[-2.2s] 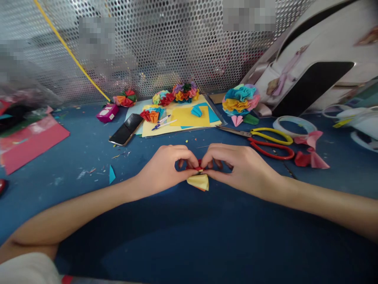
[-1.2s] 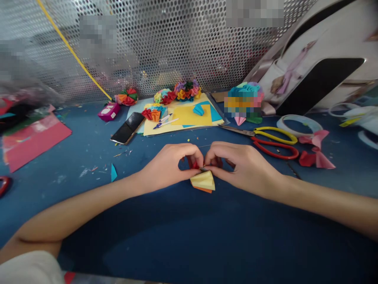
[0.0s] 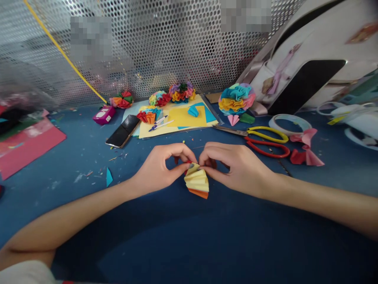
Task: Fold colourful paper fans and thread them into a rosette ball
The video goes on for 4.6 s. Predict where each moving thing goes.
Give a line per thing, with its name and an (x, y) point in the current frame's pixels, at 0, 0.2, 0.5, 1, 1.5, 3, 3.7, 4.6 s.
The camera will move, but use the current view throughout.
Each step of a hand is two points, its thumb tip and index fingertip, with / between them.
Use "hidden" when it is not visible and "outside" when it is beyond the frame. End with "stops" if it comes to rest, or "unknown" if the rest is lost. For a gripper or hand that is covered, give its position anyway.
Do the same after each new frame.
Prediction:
left hand: (189, 164)/(195, 166) (192, 167)/(197, 169) (195, 168)/(198, 169) (197, 169)/(203, 172) (196, 169)/(202, 173) (195, 168)/(193, 168) (196, 168)/(196, 168) (198, 175)/(194, 170)

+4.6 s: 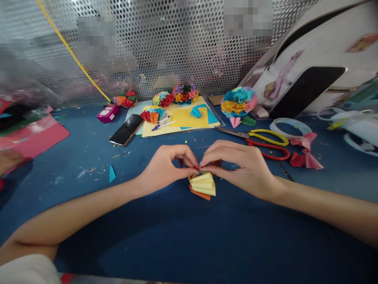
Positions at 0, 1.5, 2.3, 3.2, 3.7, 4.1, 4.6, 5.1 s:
multicoloured bunch of folded paper fans: (202, 183) (206, 179) (205, 181) (191, 164) (190, 166) (191, 165) (198, 176) (195, 183)
left hand: (200, 173)/(197, 168) (194, 163)/(201, 164) (193, 165)/(200, 168) (189, 149)/(191, 152) (189, 151)/(193, 152) (190, 151)/(193, 152) (198, 166)/(200, 164) (202, 165)/(200, 170)
right hand: (204, 167)/(203, 170) (203, 160)/(205, 162) (204, 160)/(204, 165) (209, 146)/(203, 144) (220, 138)/(217, 143) (217, 148)/(209, 152) (214, 156)/(208, 165) (217, 162)/(209, 168)

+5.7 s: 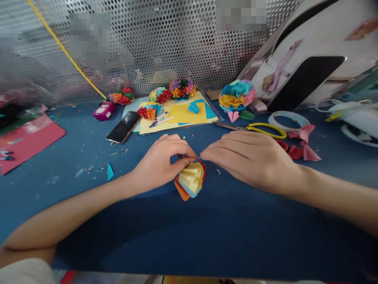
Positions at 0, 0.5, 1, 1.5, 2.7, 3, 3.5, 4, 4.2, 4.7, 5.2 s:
multicoloured bunch of folded paper fans: (191, 179) (195, 174) (198, 173) (202, 174) (204, 176) (204, 177) (204, 177) (204, 179) (203, 180) stops
sewing needle with white thread: (200, 158) (201, 147) (202, 143) hidden (200, 149) hidden hidden hidden hidden hidden hidden
left hand: (192, 157)/(195, 166) (191, 152)/(196, 158) (192, 153)/(196, 159) (194, 156)/(200, 160) (193, 157)/(199, 162) (195, 159)/(200, 163) (193, 159)/(200, 163) (193, 161)/(198, 166) (197, 165)/(200, 165) (195, 164)/(198, 168) (194, 164)/(196, 171)
right hand: (215, 155)/(205, 159) (206, 151)/(208, 151) (205, 148)/(201, 151) (206, 148)/(204, 153) (206, 151)/(206, 155) (204, 152)/(205, 157) (205, 153)/(206, 157) (206, 155)/(208, 159) (206, 155)/(208, 159) (203, 158)/(203, 158) (202, 159)/(200, 170)

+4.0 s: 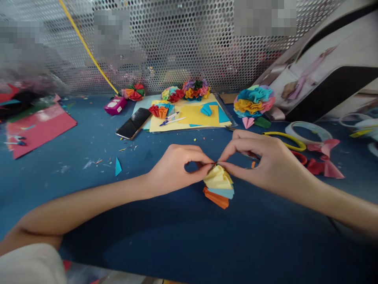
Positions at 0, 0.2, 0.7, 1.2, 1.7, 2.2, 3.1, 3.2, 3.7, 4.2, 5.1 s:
multicoloured bunch of folded paper fans: (219, 185) (218, 186) (216, 187) (217, 189) (214, 183) (213, 180) (214, 180) (214, 181) (214, 184) (211, 184) (204, 189)
sewing needle with white thread: hidden hidden hidden hidden hidden (224, 156) (222, 159) (220, 161) (218, 162) (216, 163) (216, 164)
right hand: (222, 159)/(224, 164) (222, 160)/(224, 164) (219, 163)/(219, 163) (221, 164)/(217, 175) (264, 124)/(272, 132) (231, 152)/(233, 156) (228, 156)/(235, 161) (229, 158)/(233, 163) (224, 164)/(223, 166) (232, 156)/(225, 163) (233, 160)/(227, 168)

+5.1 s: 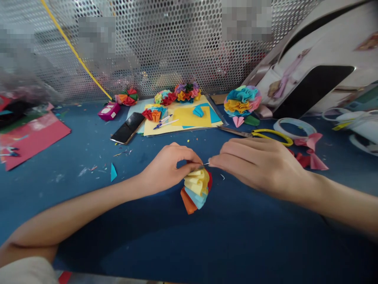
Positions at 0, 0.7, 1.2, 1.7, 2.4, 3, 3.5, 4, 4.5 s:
multicoloured bunch of folded paper fans: (197, 189) (200, 193) (201, 198) (199, 195) (202, 196) (203, 187) (204, 191) (208, 171) (206, 169)
sewing needle with white thread: (206, 164) (206, 164) (212, 172) hidden hidden (216, 166) (229, 154) (243, 141) (230, 161)
left hand: (197, 163)/(202, 170) (199, 168)/(199, 174) (199, 177)/(196, 179) (201, 176)/(201, 180) (206, 178)/(201, 179) (201, 170)/(203, 172) (202, 171)/(204, 173) (197, 166)/(196, 163) (193, 165)/(188, 164)
right hand: (221, 160)/(217, 167) (218, 160)/(214, 165) (208, 173)/(207, 176) (211, 169)/(209, 177) (210, 170)/(211, 176) (210, 165)/(210, 169) (214, 164)/(211, 170) (241, 105)/(241, 128) (215, 138)/(224, 153)

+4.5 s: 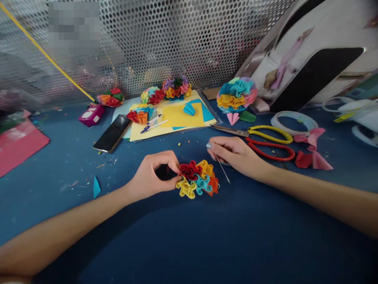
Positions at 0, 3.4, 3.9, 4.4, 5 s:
multicoloured bunch of folded paper fans: (197, 179) (191, 170) stops
sewing needle with white thread: (223, 170) (223, 188) stops
right hand: (205, 145)/(217, 161) (206, 161)/(204, 165) (207, 161)/(207, 166) (208, 159)/(196, 157) (185, 111)/(179, 103)

